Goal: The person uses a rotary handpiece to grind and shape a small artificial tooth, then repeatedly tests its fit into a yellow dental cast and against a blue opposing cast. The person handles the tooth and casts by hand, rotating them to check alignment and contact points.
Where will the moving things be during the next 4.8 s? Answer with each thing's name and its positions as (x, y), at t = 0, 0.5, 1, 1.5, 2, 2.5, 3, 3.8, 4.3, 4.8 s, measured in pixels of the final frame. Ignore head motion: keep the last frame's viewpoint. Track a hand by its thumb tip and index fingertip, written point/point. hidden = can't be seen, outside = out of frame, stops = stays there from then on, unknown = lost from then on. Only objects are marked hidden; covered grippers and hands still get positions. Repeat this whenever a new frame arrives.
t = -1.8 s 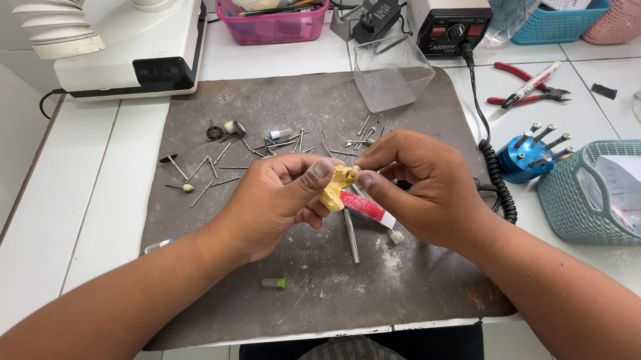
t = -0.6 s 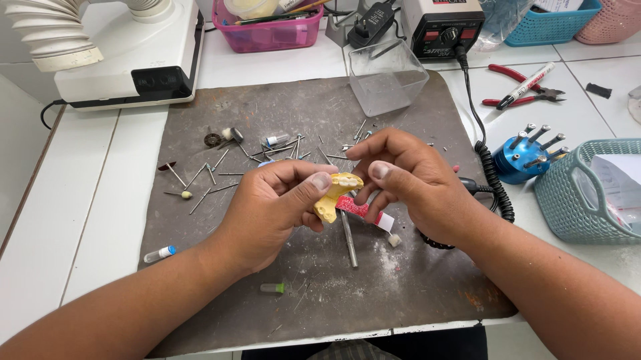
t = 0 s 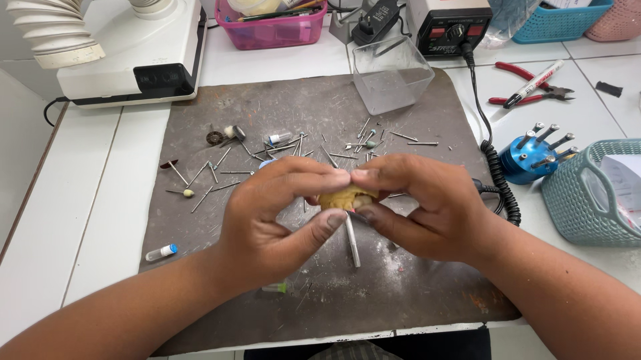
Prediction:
yellow dental cast: (343, 198) (344, 226) (335, 203) (333, 176) (281, 162) (303, 180) (309, 203) (323, 211) (321, 214) (274, 178)
small artificial tooth piece: (362, 201) (354, 204) (347, 208) (357, 175) (303, 156) (324, 180) (331, 200) (348, 204) (346, 209) (303, 172)
red and dark blue articulating paper strip: (362, 214) (362, 214) (362, 214) (362, 214) (335, 210) (352, 205) (376, 168) (373, 180) (370, 190) (330, 174)
left hand: (341, 221)/(344, 182) (352, 241)/(346, 217) (340, 233)/(340, 186) (323, 218)/(339, 157) (271, 185)/(288, 141) (287, 204)/(309, 160) (304, 236)/(318, 184) (321, 257)/(329, 191) (321, 260)/(333, 195) (267, 227)/(275, 153)
right hand: (365, 215)/(360, 177) (359, 228)/(355, 210) (360, 223)/(356, 184) (378, 183)/(351, 167) (351, 217)/(354, 191) (367, 216)/(360, 192) (379, 168)/(381, 160) (368, 197)/(367, 192) (364, 210)/(363, 203) (357, 203)/(354, 177)

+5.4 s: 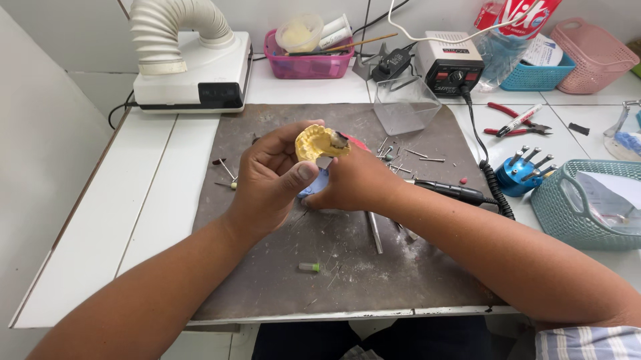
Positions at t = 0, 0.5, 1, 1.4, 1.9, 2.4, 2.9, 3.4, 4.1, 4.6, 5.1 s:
yellow dental cast: (317, 143) (322, 152) (342, 171) (344, 171) (344, 171) (341, 170) (345, 173) (344, 172) (357, 187) stops
blue dental cast: (314, 185) (399, 132) (420, 176) (418, 180) (418, 188) (420, 137) (424, 149) (395, 163) (406, 160) (402, 151) (397, 157)
small artificial tooth piece: (339, 142) (341, 153) (363, 170) (363, 170) (364, 170) (362, 170) (364, 175) (361, 173) (370, 189) stops
red and dark blue articulating paper strip: (355, 143) (350, 141) (378, 152) (386, 153) (387, 164) (377, 159) (380, 164) (377, 158) (390, 173) (393, 177) (383, 187)
left hand: (310, 168)/(316, 127) (304, 172)/(329, 142) (337, 197)/(347, 159) (339, 199)/(350, 159) (342, 198)/(350, 158) (334, 190)/(348, 157) (338, 192)/(352, 162) (341, 185)/(347, 164) (352, 200)/(359, 178) (356, 203)/(364, 184) (358, 204)/(361, 183)
right hand: (309, 202)/(313, 165) (387, 153)/(395, 112) (411, 218)/(385, 173) (411, 215)/(384, 164) (412, 225)/(390, 174) (436, 129)/(411, 122) (435, 137)/(414, 129) (404, 167)/(384, 144) (428, 147)/(379, 152) (431, 149)/(377, 143) (422, 174)/(375, 151)

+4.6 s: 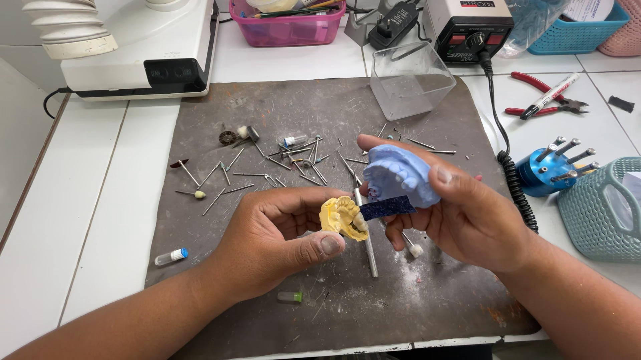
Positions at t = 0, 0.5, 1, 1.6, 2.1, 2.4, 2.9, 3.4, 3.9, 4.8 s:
yellow dental cast: (342, 218) (340, 216) (338, 215) (336, 218) (336, 230) (335, 239) (331, 230) (350, 250) (337, 259) (329, 253)
blue dental cast: (399, 179) (391, 200) (381, 213) (374, 217) (368, 235) (368, 241) (358, 222) (365, 221) (343, 228) (321, 225)
red and dark blue articulating paper strip: (386, 208) (372, 222) (365, 231) (357, 233) (312, 234) (310, 235) (306, 237) (303, 239) (299, 266) (313, 273)
left hand: (336, 242)/(350, 203) (338, 242)/(346, 201) (339, 245)/(347, 196) (345, 256)/(345, 199) (347, 274)/(336, 198) (349, 284)/(331, 203) (340, 262)/(320, 199) (347, 304)/(308, 184) (336, 304)/(353, 176) (353, 268)/(324, 208)
right hand: (440, 168)/(367, 148) (427, 219)/(363, 161) (412, 249)/(358, 169) (393, 262)/(360, 171) (386, 298)/(361, 185) (385, 307)/(363, 189) (366, 273)/(361, 173) (365, 272)/(358, 193) (376, 283)/(354, 205) (348, 259)/(341, 236)

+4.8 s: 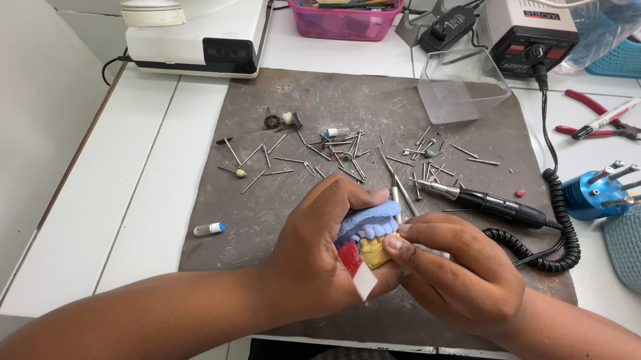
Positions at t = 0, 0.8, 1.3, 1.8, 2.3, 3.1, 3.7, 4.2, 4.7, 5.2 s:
yellow dental cast: (375, 251) (387, 244) (382, 219) (417, 217) (422, 222) (424, 226) (425, 240) (422, 240) stops
blue dental cast: (368, 222) (376, 217) (369, 204) (409, 222) (426, 230) (425, 234) (377, 246) (368, 242) (383, 237) (379, 241)
red and dark blue articulating paper strip: (357, 269) (364, 273) (366, 238) (418, 253) (429, 259) (429, 262) (437, 286) (436, 284) (434, 275) (433, 282)
left hand: (397, 269)/(372, 205) (402, 276)/(391, 190) (408, 262)/(383, 165) (388, 283)/(399, 160) (401, 290)/(405, 176) (400, 300)/(403, 183) (393, 313)/(396, 192) (393, 312)/(397, 193) (390, 309)/(394, 191) (394, 315)/(397, 196)
right hand: (392, 259)/(392, 236) (394, 258)/(405, 230) (380, 254)/(399, 203) (413, 263)/(433, 204) (416, 272)/(438, 210) (414, 276)/(440, 214) (420, 266)/(441, 222) (425, 265)/(436, 219) (412, 277)/(432, 220) (413, 278)/(431, 224)

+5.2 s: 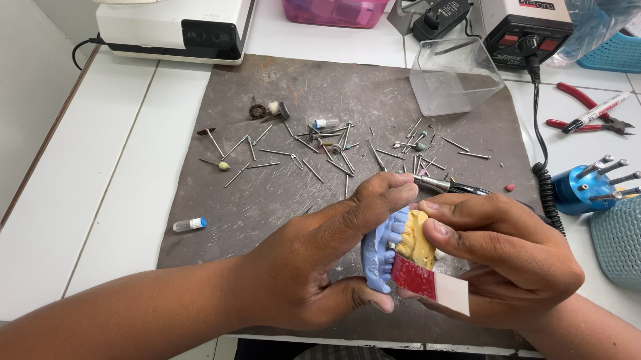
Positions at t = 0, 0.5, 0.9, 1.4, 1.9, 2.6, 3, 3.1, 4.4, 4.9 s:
yellow dental cast: (417, 239) (415, 233) (415, 235) (413, 232) (393, 186) (412, 184) (408, 183) (410, 182) (395, 197) (395, 197)
blue dental cast: (383, 248) (381, 244) (381, 246) (383, 245) (359, 184) (333, 189) (319, 157) stops
small artificial tooth piece: hidden hidden hidden hidden hidden (384, 219) (384, 219) (384, 219) (399, 220) (384, 206)
red and dark blue articulating paper strip: (430, 284) (430, 274) (429, 278) (431, 274) (398, 164) (378, 181) stops
left hand: (390, 320)/(397, 194) (385, 319)/(392, 190) (387, 317)/(393, 191) (393, 314)/(393, 191) (381, 210)/(364, 147) (346, 190)/(334, 167) (364, 231)/(378, 197) (370, 242)/(381, 209) (398, 238)/(396, 219) (379, 220)/(382, 206)
right hand: (410, 279)/(429, 224) (406, 281)/(430, 220) (403, 281)/(427, 218) (403, 282)/(426, 217) (401, 201)/(392, 172) (435, 181)/(413, 163) (430, 172)/(426, 161) (430, 172)/(430, 161) (408, 225)/(406, 215) (414, 220)/(416, 196)

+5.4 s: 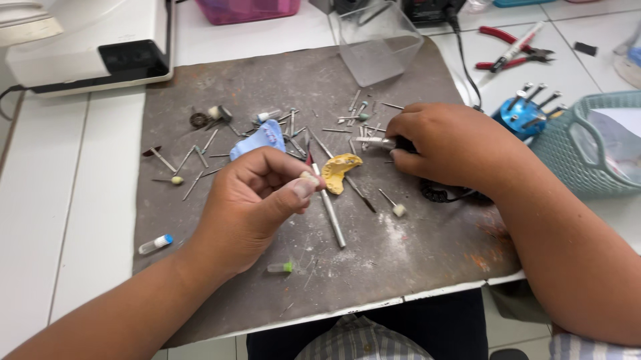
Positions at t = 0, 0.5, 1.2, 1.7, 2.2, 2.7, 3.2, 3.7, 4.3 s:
small artificial tooth piece: (309, 179) (308, 179) (339, 207) (339, 207) (339, 206) (337, 207) (338, 212) stops
black rotary handpiece with coiled cord: (403, 144) (389, 139) (391, 178) (387, 186) (385, 187) (384, 186) (385, 188) stops
left hand: (305, 184)/(308, 181) (302, 181)/(315, 183) (334, 208)/(343, 209) (336, 208)/(341, 209) (335, 207)/(340, 207) (334, 207)/(341, 210) (332, 211)/(340, 216) stops
right hand: (399, 155)/(396, 135) (383, 142)/(387, 145) (346, 210)/(390, 183) (342, 211)/(391, 189) (339, 211)/(391, 192) (339, 211)/(389, 191) (337, 215)/(391, 191) (338, 220)/(395, 196) (336, 220)/(393, 196)

